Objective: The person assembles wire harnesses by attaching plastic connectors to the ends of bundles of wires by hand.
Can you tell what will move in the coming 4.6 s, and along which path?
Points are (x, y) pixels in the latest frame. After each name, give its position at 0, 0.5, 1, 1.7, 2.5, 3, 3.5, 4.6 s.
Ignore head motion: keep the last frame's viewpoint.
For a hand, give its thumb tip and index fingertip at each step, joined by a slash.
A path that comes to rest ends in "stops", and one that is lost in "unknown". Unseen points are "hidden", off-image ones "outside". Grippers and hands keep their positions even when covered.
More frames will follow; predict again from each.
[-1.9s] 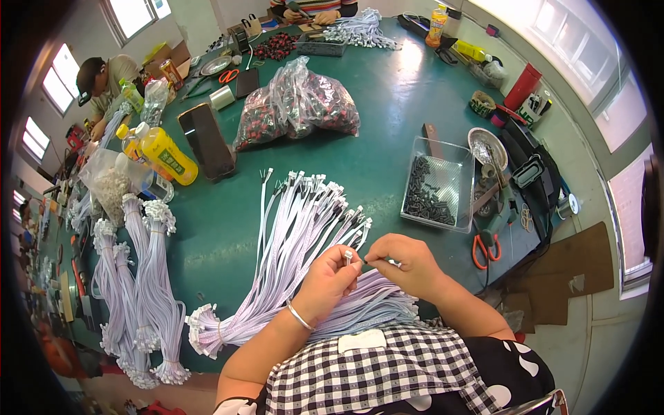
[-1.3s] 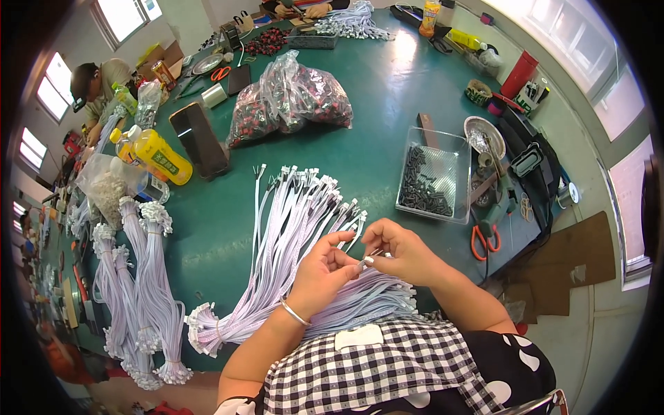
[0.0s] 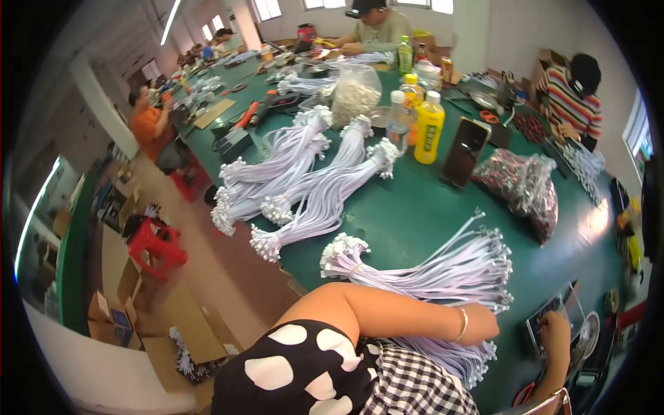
white ribbon cable with connector: hidden (508, 345) (506, 353) (490, 339) (488, 334) (490, 332) (484, 335) (513, 283)
left hand: (474, 339)/(480, 335) (493, 338)/(498, 333) (497, 358)/(498, 352) (487, 341)/(487, 337) (485, 332)/(485, 331) (486, 333)/(487, 331) (478, 338)/(486, 333) (502, 282)/(511, 277)
right hand: (544, 327)/(544, 324) (554, 320)/(551, 315) (527, 368)/(528, 356) (507, 352)/(514, 347) (490, 342)/(495, 339) (491, 339)/(496, 338) (493, 343)/(498, 337) (538, 304)/(544, 292)

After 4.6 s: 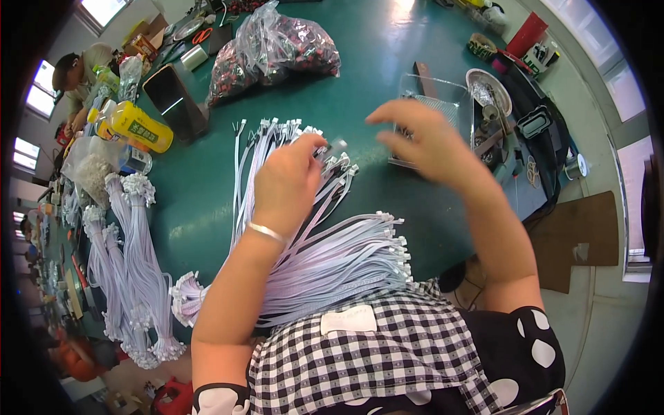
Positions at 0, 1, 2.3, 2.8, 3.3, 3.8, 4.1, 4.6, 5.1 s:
white ribbon cable with connector: (330, 149) (341, 186) hidden hidden hidden hidden hidden hidden hidden
left hand: (317, 163)/(321, 147) (333, 208)/(336, 193) (366, 229)/(365, 226) (367, 230)/(367, 228) (366, 229)/(366, 227) (367, 231)/(367, 229) (368, 231)/(367, 229) (367, 233)/(365, 228) (350, 227)/(350, 223)
right hand: (383, 139)/(377, 121) (423, 165)/(413, 154) (387, 214)/(382, 204) (380, 215)/(376, 206) (379, 215)/(375, 206) (380, 220)/(375, 213) (380, 220)/(376, 213) (384, 224)/(378, 219) (368, 222)/(364, 217)

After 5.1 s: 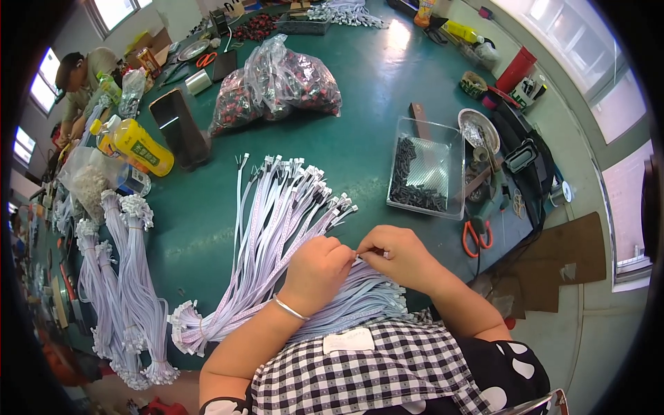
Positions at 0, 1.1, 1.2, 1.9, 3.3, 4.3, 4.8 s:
left hand: (349, 260)/(349, 258) (355, 265)/(353, 257) (356, 265)/(354, 256) (353, 250)/(356, 243) (350, 247)/(351, 243) (352, 256)/(355, 237) (348, 256)/(348, 229)
right hand: (366, 257)/(362, 251) (411, 210)/(408, 199) (411, 210)/(408, 200) (416, 199)/(419, 196) (371, 235)/(368, 230) (366, 254)/(363, 243) (358, 246)/(364, 249)

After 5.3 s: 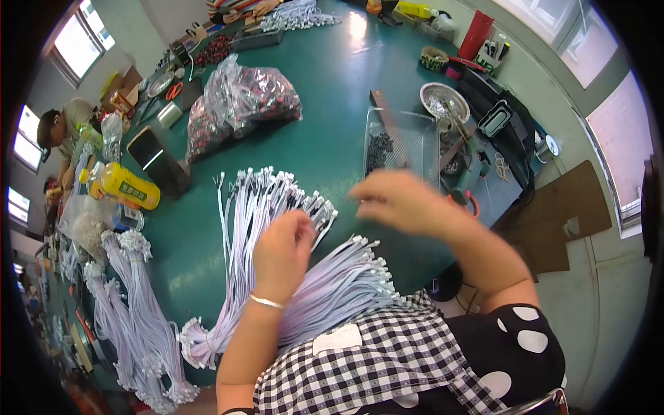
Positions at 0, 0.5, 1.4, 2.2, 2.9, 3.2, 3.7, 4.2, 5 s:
left hand: (308, 229)/(305, 221) (316, 237)/(309, 225) (340, 247)/(336, 244) (335, 243)/(336, 242) (325, 242)/(332, 237) (326, 242)/(331, 238) unknown
right hand: (366, 210)/(363, 199) (404, 192)/(400, 182) (363, 254)/(359, 248) (351, 223)/(346, 219) (346, 233)/(343, 228) (345, 232)/(344, 226) (345, 232)/(344, 226) (342, 234)/(338, 229) (341, 247)/(335, 240)

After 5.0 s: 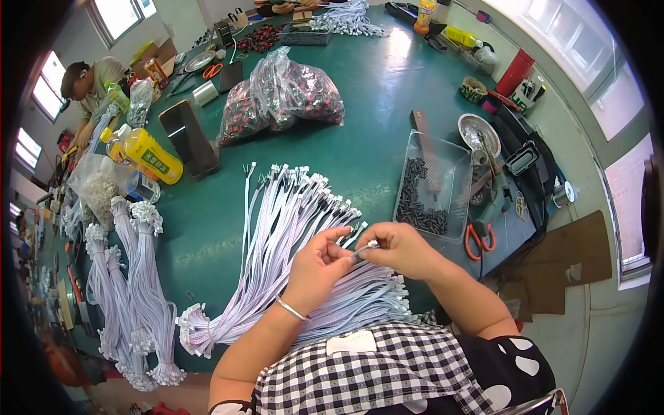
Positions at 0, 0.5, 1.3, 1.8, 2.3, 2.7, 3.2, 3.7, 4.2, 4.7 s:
white ribbon cable with connector: (361, 250) (333, 251) hidden hidden hidden hidden hidden hidden hidden hidden
white ribbon cable with connector: hidden hidden hidden (364, 252) (363, 252) (368, 256) (367, 258) (368, 259) (364, 264) (351, 240)
left hand: (352, 260)/(348, 231) (317, 224)/(317, 215) (363, 263)/(361, 259) (363, 265)/(363, 260) (360, 261)/(358, 257) (363, 262)/(359, 259) (363, 262)/(361, 260) (362, 263)/(360, 261) (355, 276)/(360, 257) (341, 254)/(342, 241)
right hand: (363, 256)/(358, 249) (415, 214)/(412, 205) (423, 201)/(426, 195) (399, 244)/(396, 239) (381, 249)/(377, 242) (379, 246)/(376, 241) (379, 251)/(374, 246) (380, 252)/(376, 250) (382, 256)/(378, 252) (376, 244)/(371, 234)

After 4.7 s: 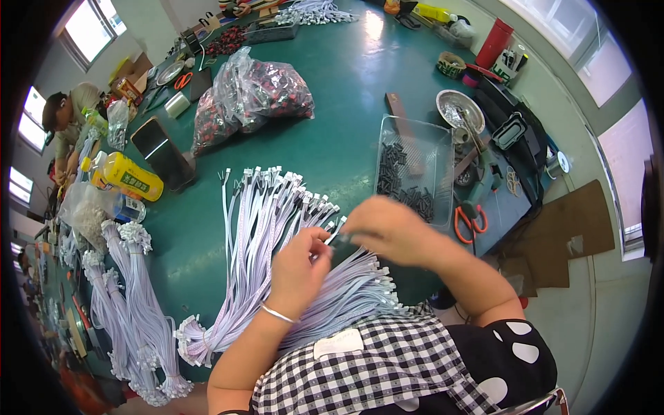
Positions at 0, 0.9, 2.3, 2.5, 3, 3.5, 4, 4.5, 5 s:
left hand: (324, 253)/(322, 239) (345, 269)/(350, 251) (345, 263)/(347, 258) (341, 265)/(341, 257) (341, 267)/(342, 258) (343, 268)/(344, 260) (345, 275)/(343, 258) (338, 271)/(337, 256) (336, 268)/(330, 254)
right hand: (356, 240)/(350, 231) (402, 184)/(408, 184) (370, 253)/(366, 246) (364, 251)/(362, 246) (360, 254)/(358, 249) (360, 255)/(358, 250) (359, 256)/(357, 254) (352, 249)/(352, 248) (344, 252)/(348, 252)

